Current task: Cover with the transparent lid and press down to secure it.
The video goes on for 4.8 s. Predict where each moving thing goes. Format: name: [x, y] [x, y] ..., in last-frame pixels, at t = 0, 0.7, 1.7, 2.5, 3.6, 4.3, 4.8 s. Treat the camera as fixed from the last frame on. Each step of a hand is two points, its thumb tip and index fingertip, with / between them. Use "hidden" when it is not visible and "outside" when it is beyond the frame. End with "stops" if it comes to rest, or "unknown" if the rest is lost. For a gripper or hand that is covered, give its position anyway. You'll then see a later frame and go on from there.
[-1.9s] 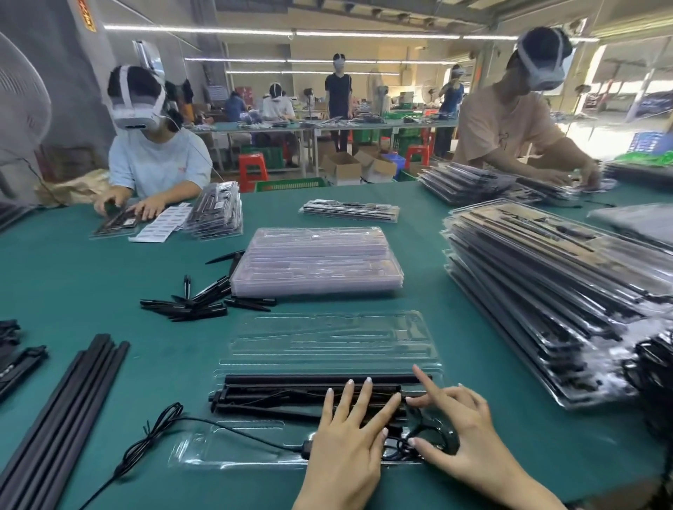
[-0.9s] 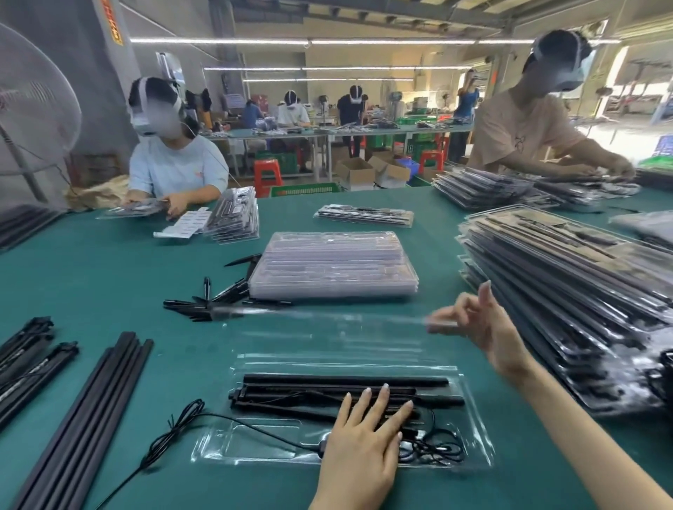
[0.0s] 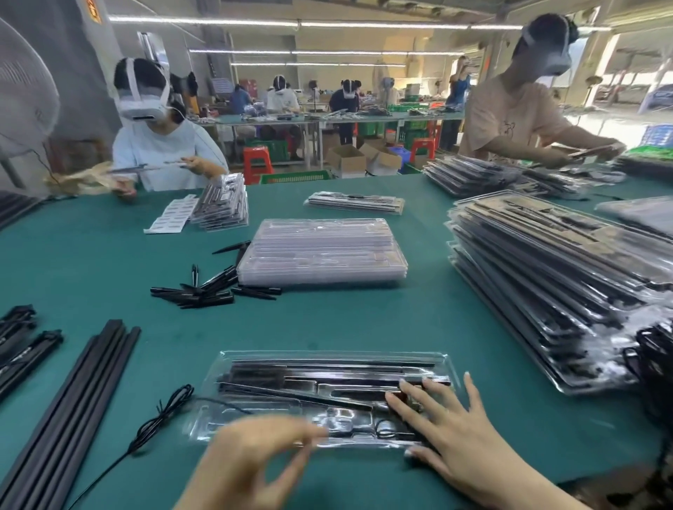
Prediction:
clear clamshell tray filled with black parts and cable: [331, 402] [333, 401] [324, 409] [321, 411] [336, 404] stops
left hand: [318, 437]/[338, 436] [290, 391]/[303, 358] [402, 402]/[429, 399] [425, 417]/[430, 400] [312, 379]/[317, 345] [336, 411]/[330, 342] [330, 407]/[327, 342]
right hand: [407, 427]/[411, 422] [372, 419]/[358, 372] [459, 436]/[389, 346] [451, 433]/[389, 341] [320, 416]/[329, 341] [329, 413]/[338, 340] [326, 411]/[337, 342]

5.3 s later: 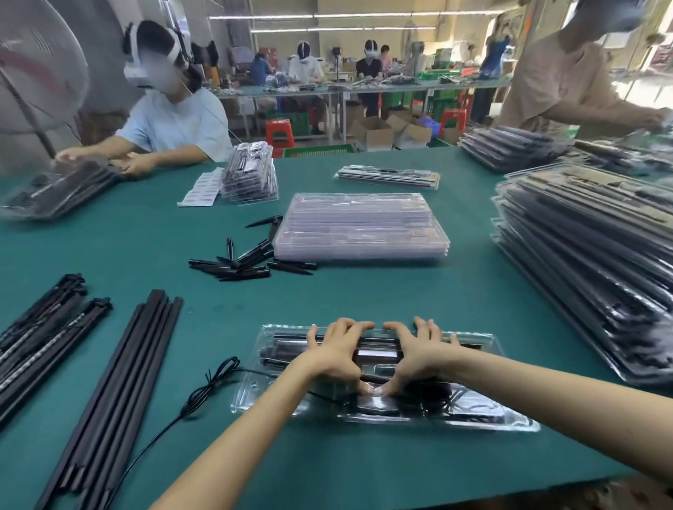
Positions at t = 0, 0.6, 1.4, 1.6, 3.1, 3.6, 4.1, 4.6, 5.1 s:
clear clamshell tray filled with black parts and cable: [381, 376] [382, 376] [380, 378] [385, 380] [360, 419] [372, 417] [367, 407] [360, 398] [360, 404]
left hand: [368, 385]/[372, 322] [367, 378]/[370, 316] [380, 365]/[367, 310] [367, 437]/[355, 433] [341, 404]/[319, 405] [311, 366]/[306, 411] [285, 329]/[282, 342] [286, 341]/[288, 343] [286, 337]/[290, 332]
right hand: [376, 392]/[385, 320] [369, 392]/[382, 322] [370, 391]/[382, 328] [365, 392]/[386, 331] [329, 404]/[377, 355] [359, 422]/[398, 367] [294, 306]/[304, 289] [297, 330]/[308, 322] [296, 330]/[304, 325]

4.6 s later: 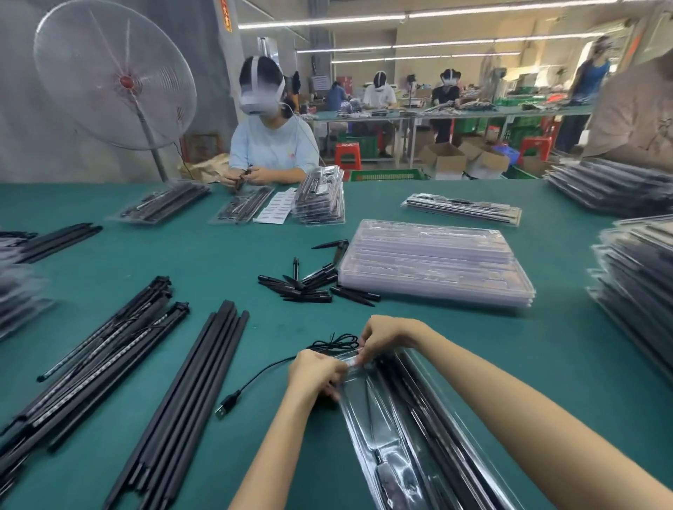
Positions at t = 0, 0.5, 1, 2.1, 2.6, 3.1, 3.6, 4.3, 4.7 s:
clear clamshell tray filled with black parts and cable: [419, 457] [418, 465] [415, 455] [413, 465] [423, 467] [431, 486] [429, 481] [435, 491] [428, 469]
left hand: [344, 375]/[346, 379] [344, 372]/[349, 367] [345, 374]/[348, 372] [332, 382]/[343, 364] [383, 432]/[342, 419] [402, 472]/[357, 447] [411, 468]/[358, 447] [404, 459]/[368, 450] [394, 469]/[376, 434]
right hand: [355, 365]/[369, 360] [354, 365]/[363, 362] [355, 366]/[364, 362] [346, 375]/[363, 365] [367, 351]/[388, 303] [404, 480]/[424, 370] [395, 477]/[415, 374] [407, 454]/[425, 374] [427, 397]/[438, 358]

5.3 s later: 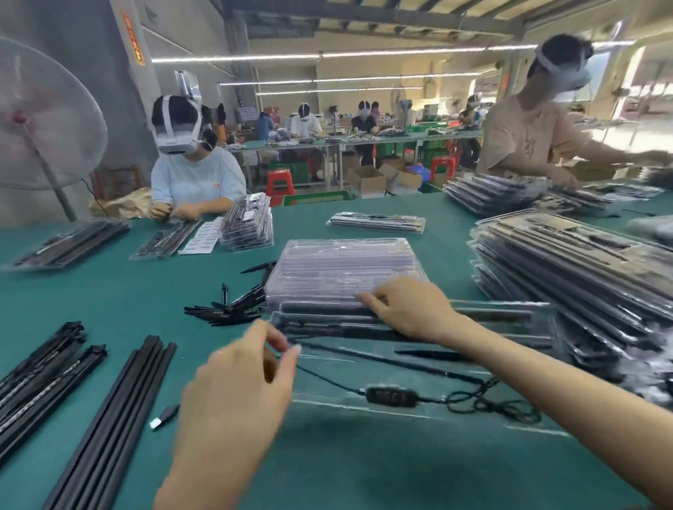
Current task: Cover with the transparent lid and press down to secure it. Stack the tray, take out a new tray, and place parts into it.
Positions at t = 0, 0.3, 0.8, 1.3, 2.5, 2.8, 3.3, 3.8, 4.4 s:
clear clamshell tray filled with black parts and cable: [415, 363] [435, 319] [596, 203] [601, 250] outside outside outside hidden hidden
left hand: [308, 344]/[287, 345] [387, 340]/[360, 347] [580, 221]/[579, 240] [617, 252]/[574, 273] outside outside/[658, 197] [383, 301]/[370, 277] [331, 319]/[320, 286] [329, 320]/[333, 280]
right hand: [353, 287]/[387, 312] [338, 296]/[384, 288] [559, 186]/[584, 152] [590, 237]/[631, 218] outside outside [455, 250]/[451, 243] [343, 288]/[344, 287] [341, 285]/[346, 288]

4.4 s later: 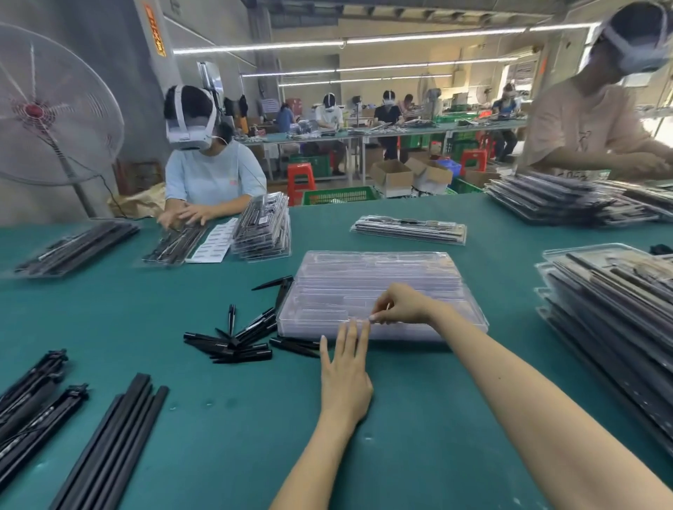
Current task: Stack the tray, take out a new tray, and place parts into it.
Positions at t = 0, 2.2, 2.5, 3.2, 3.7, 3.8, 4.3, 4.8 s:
clear plastic clamshell tray: [381, 289] [391, 152] [401, 177] [392, 476] outside stops
long black rod: hidden hidden hidden hidden outside [294, 501] [429, 499] outside
left hand: [355, 366]/[360, 315] [384, 338]/[374, 306] [364, 328]/[363, 299] [133, 485]/[113, 482] [204, 461]/[208, 497] [263, 471]/[271, 496] [231, 466]/[234, 460] outside/[282, 501]
right hand: [370, 319]/[375, 322] [419, 148]/[418, 155] [384, 198]/[399, 199] outside outside outside outside outside

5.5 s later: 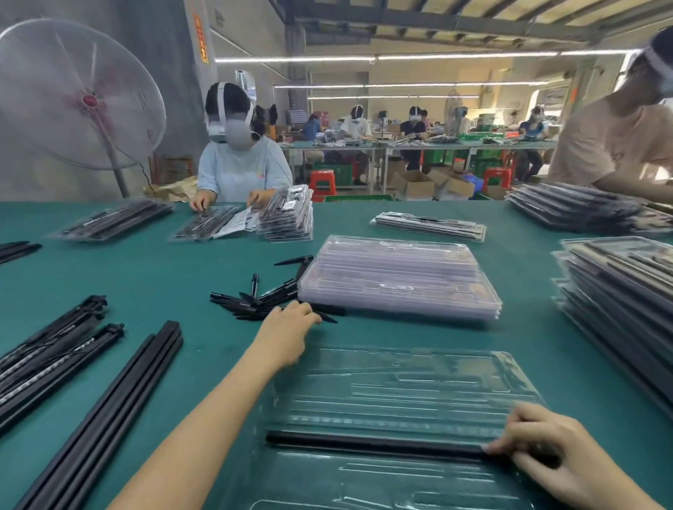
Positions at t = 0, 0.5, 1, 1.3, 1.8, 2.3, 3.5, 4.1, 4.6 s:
short black plastic spike: [316, 313] [344, 307] [477, 493] [489, 508] [491, 505] [478, 498] stops
left hand: [298, 325]/[320, 308] [332, 307]/[350, 300] [479, 500]/[485, 490] outside outside [161, 370]/[164, 351] outside outside outside
right hand: [514, 455]/[493, 459] [510, 435]/[494, 433] [519, 430]/[505, 424] [517, 433]/[502, 426] [518, 435]/[499, 432] [436, 414]/[418, 416] outside/[0, 386] outside outside

